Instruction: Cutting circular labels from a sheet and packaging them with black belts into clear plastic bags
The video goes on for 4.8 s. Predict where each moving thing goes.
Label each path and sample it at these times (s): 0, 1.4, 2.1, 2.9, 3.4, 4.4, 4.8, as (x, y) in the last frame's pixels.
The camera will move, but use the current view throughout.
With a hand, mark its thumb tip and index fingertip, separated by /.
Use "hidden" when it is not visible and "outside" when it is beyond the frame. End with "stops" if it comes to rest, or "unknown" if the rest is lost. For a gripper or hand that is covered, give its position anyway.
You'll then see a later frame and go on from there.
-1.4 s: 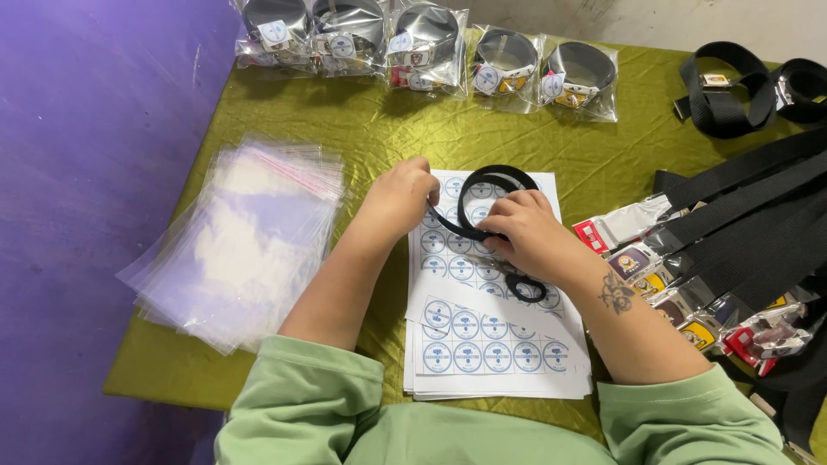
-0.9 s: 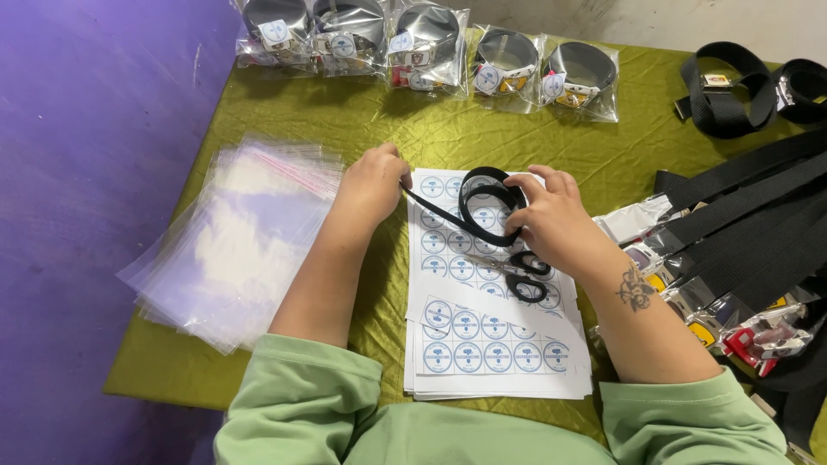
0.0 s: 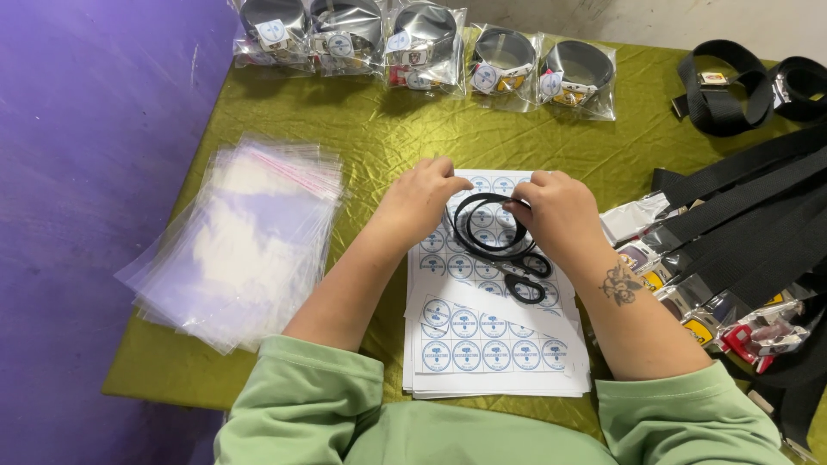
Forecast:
black belt with metal buckle: (490, 225) (491, 210) (489, 209) (490, 203) (491, 204) (488, 203) (480, 207)
left hand: (441, 192)/(462, 194) (434, 203)/(461, 181) (453, 211)/(475, 196) (450, 220)/(470, 192) (443, 206)/(459, 187) (450, 218)/(463, 198) (443, 193)/(451, 145)
right hand: (514, 209)/(520, 202) (525, 235)/(515, 233) (505, 247)/(497, 238) (507, 231)/(501, 219) (515, 233)/(507, 221) (488, 244)/(499, 224) (496, 228)/(505, 225)

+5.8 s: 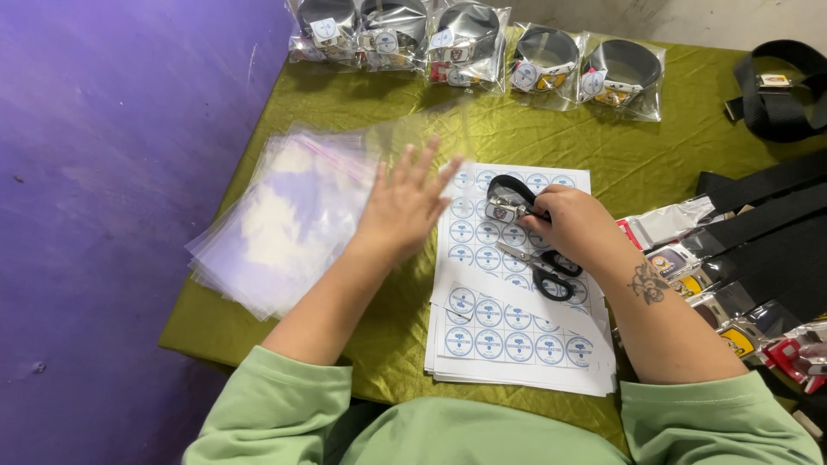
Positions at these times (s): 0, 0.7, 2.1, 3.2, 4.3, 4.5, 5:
black belt with metal buckle: (512, 200) (511, 201) (507, 182) (514, 188) (513, 185) (507, 181) (522, 158)
clear plastic bag: (413, 168) (410, 159) (410, 128) (458, 146) (458, 138) (466, 132) (476, 123)
left hand: (446, 198)/(457, 157) (450, 202)/(454, 187) (440, 183)/(452, 159) (487, 217)/(507, 182) (483, 211)/(509, 178) (496, 217)/(524, 188) (527, 280)/(511, 250)
right hand: (526, 222)/(538, 219) (527, 221)/(538, 220) (524, 205)/(526, 200) (520, 211)/(533, 210) (520, 206)/(532, 205) (524, 198)/(534, 211) (526, 185)/(543, 184)

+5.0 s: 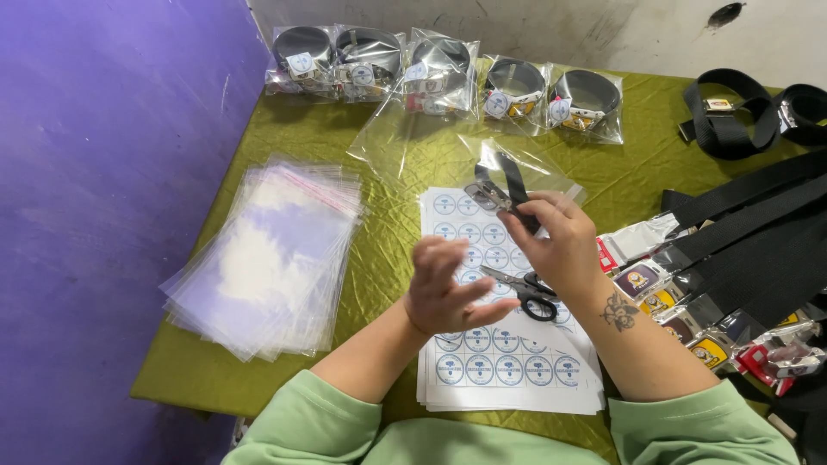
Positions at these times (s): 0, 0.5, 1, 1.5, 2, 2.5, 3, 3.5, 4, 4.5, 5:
black belt with metal buckle: (501, 187) (485, 205) (474, 210) (468, 215) (470, 196) (463, 200) (462, 202) (461, 205) (466, 211) (478, 209) (454, 205)
clear plastic bag: (455, 155) (449, 172) (462, 201) (478, 213) (487, 216) (491, 220) (491, 219) (491, 218) (491, 220) (494, 222) (484, 216)
left hand: (514, 307)/(499, 281) (455, 221)/(462, 189) (453, 221)/(459, 191) (489, 240)/(487, 219) (491, 241)/(473, 193) (412, 200)/(435, 178) (435, 205)/(445, 183) (429, 209)/(439, 186) (413, 209)/(434, 198) (411, 207)/(425, 182) (429, 205)/(427, 188)
right hand: (506, 213)/(523, 212) (491, 228)/(503, 222) (487, 232)/(492, 227) (478, 241)/(487, 229) (489, 241)/(480, 226) (473, 243)/(465, 226) (478, 241)/(472, 225) (472, 249)/(461, 234) (464, 255)/(463, 238) (477, 246)/(480, 238) (471, 249)/(467, 228)

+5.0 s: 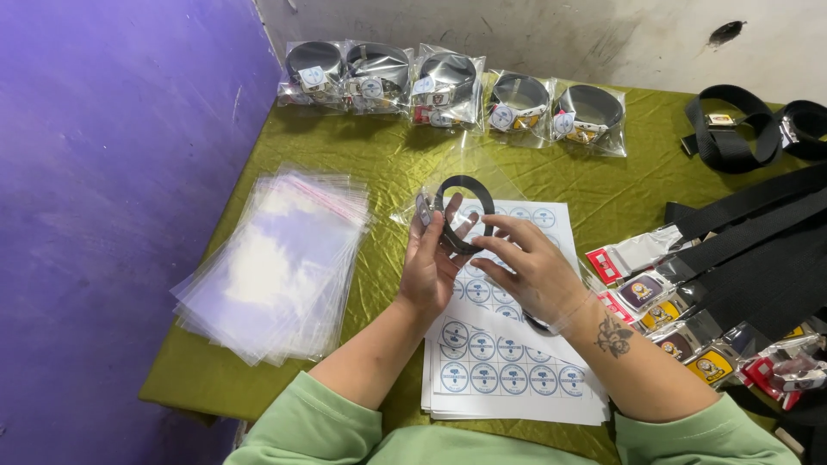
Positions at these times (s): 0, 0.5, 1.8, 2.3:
black belt with metal buckle: (461, 214) (484, 200) (458, 226) (449, 210)
clear plastic bag: (491, 226) (506, 225) (501, 243) (498, 211)
left hand: (437, 215)/(436, 198) (443, 214)/(458, 206) (452, 274)/(454, 206) (457, 255)/(439, 187)
right hand: (478, 258)/(475, 237) (496, 236)/(493, 223) (501, 261)/(483, 238) (571, 198)/(543, 184)

